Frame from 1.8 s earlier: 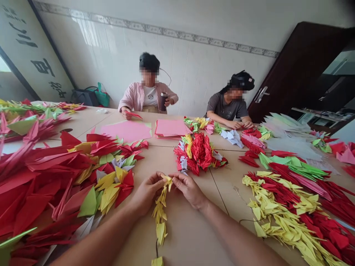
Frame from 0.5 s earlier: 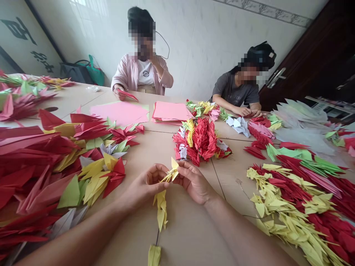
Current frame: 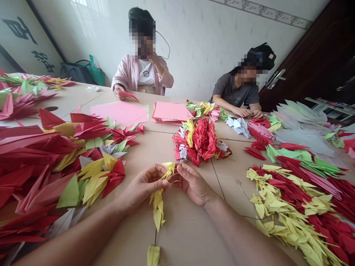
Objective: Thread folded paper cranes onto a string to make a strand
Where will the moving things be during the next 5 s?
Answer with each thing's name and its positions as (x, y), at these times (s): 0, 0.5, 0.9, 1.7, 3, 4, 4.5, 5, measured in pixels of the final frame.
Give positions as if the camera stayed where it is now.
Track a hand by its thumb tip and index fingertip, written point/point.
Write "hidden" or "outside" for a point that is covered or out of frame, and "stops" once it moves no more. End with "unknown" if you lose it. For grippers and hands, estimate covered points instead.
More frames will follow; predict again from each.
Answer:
strand of yellow paper cranes: (159, 201) (158, 200) (158, 201) (166, 199) (160, 192) (162, 193) (167, 195) (154, 200)
left hand: (169, 181)/(168, 176) (171, 181)/(168, 177) (172, 182)/(168, 178) (169, 181)/(169, 169) (167, 176)/(166, 170) (167, 176)/(165, 171) (172, 189)/(172, 174) (161, 167)/(159, 166)
right hand: (177, 166)/(171, 168) (175, 170)/(173, 167) (176, 164)/(172, 170) (177, 167)/(175, 160) (177, 166)/(178, 157) (170, 179)/(173, 159) (174, 172)/(176, 158) (175, 168)/(175, 159)

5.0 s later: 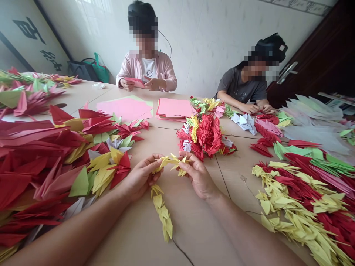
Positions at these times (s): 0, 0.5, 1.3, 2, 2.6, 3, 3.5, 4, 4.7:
strand of yellow paper cranes: (159, 192) (157, 192) (154, 196) (154, 197) (152, 198) (152, 197) (151, 198) (152, 195) (158, 189)
left hand: (165, 160)/(163, 160) (157, 154)/(163, 159) (171, 170)/(168, 169) (173, 174)/(167, 169) (174, 176)/(168, 171) (174, 175)/(170, 170) (174, 174)/(171, 170) (171, 169)/(170, 164) (171, 171)/(170, 163)
right hand: (179, 162)/(180, 154) (178, 167)/(179, 152) (175, 170)/(173, 162) (177, 165)/(178, 163) (176, 169)/(177, 164) (173, 178)/(171, 159) (171, 174)/(171, 164) (175, 169)/(173, 161) (178, 166)/(177, 161)

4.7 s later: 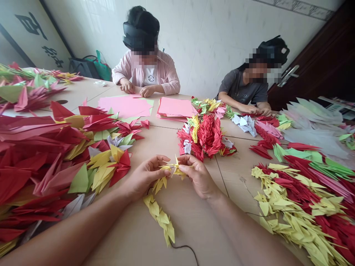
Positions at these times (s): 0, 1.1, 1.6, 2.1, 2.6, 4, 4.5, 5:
strand of yellow paper cranes: (158, 188) (159, 194) (159, 194) (159, 196) (159, 196) (179, 185) stops
left hand: (171, 170)/(170, 162) (175, 176)/(172, 166) (175, 177)/(173, 163) (173, 174)/(170, 168) (175, 179)/(171, 170) (176, 182)/(177, 168) (171, 167)/(169, 165) (173, 172)/(178, 168)
right hand: (179, 166)/(177, 161) (172, 174)/(171, 166) (176, 170)/(177, 161) (179, 166)/(178, 159) (174, 171)/(174, 162) (185, 158)/(186, 160) (184, 161)/(178, 172) (170, 176)/(169, 166)

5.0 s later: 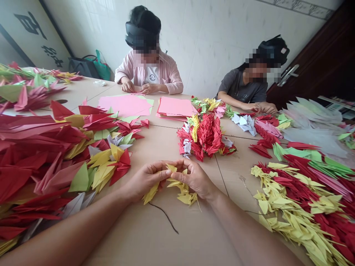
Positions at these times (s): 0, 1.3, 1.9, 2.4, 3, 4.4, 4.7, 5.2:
strand of yellow paper cranes: (176, 183) (175, 185) (179, 181) (183, 183) (182, 189) stops
left hand: (173, 170)/(177, 167) (170, 169)/(173, 156) (170, 167)/(171, 158) (167, 163)/(166, 156) (172, 170)/(171, 160) (174, 175)/(170, 164) (175, 174)/(172, 162) (165, 158)/(165, 166)
right hand: (170, 175)/(169, 165) (168, 176)/(169, 167) (173, 167)/(174, 164) (177, 170)/(176, 169) (167, 178)/(167, 170) (168, 172)/(173, 172) (170, 171)/(173, 171) (173, 167)/(175, 169)

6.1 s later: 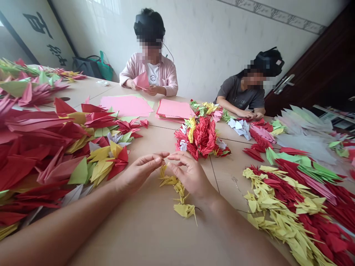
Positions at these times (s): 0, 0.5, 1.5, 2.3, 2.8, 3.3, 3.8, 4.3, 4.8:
strand of yellow paper cranes: (179, 188) (182, 212) (211, 225) (207, 219) (204, 212) (180, 186) (181, 181) (176, 176) (180, 176)
left hand: (161, 159)/(162, 163) (171, 176)/(179, 170) (192, 253)/(187, 216) (192, 247)/(188, 213) (190, 242)/(182, 201) (184, 195)/(185, 182) (151, 178)/(161, 159) (142, 164)/(151, 144) (148, 166)/(153, 157)
right hand: (168, 165)/(166, 160) (181, 186)/(181, 183) (299, 238)/(281, 233) (272, 216)/(259, 217) (242, 200)/(236, 198) (233, 162)/(227, 157) (206, 179)/(206, 181) (210, 179)/(210, 182) (215, 176)/(216, 179)

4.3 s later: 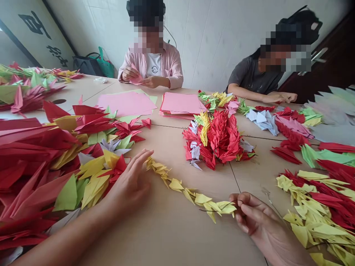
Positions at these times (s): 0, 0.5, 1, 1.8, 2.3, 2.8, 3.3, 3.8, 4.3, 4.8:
strand of yellow paper cranes: (190, 194) (195, 193) (198, 190) (181, 192) (168, 188) (169, 189) (177, 196) (184, 198) (187, 204) (205, 211)
left hand: (145, 178)/(154, 152) (152, 179)/(158, 167) (154, 180)/(158, 172) (180, 208)/(191, 188) (209, 212)/(208, 205) (212, 217)/(209, 210) (205, 211)/(205, 205) (206, 216)/(210, 205) (212, 223)/(217, 219) (208, 213)/(209, 215)
right hand: (239, 202)/(237, 203) (248, 200)/(247, 201) (270, 202)/(271, 201) (227, 214)/(220, 192) (224, 212)/(219, 209) (218, 223)/(215, 204) (224, 217)/(219, 204) (227, 217)/(223, 212) (217, 226)/(215, 215) (217, 228)/(214, 208)

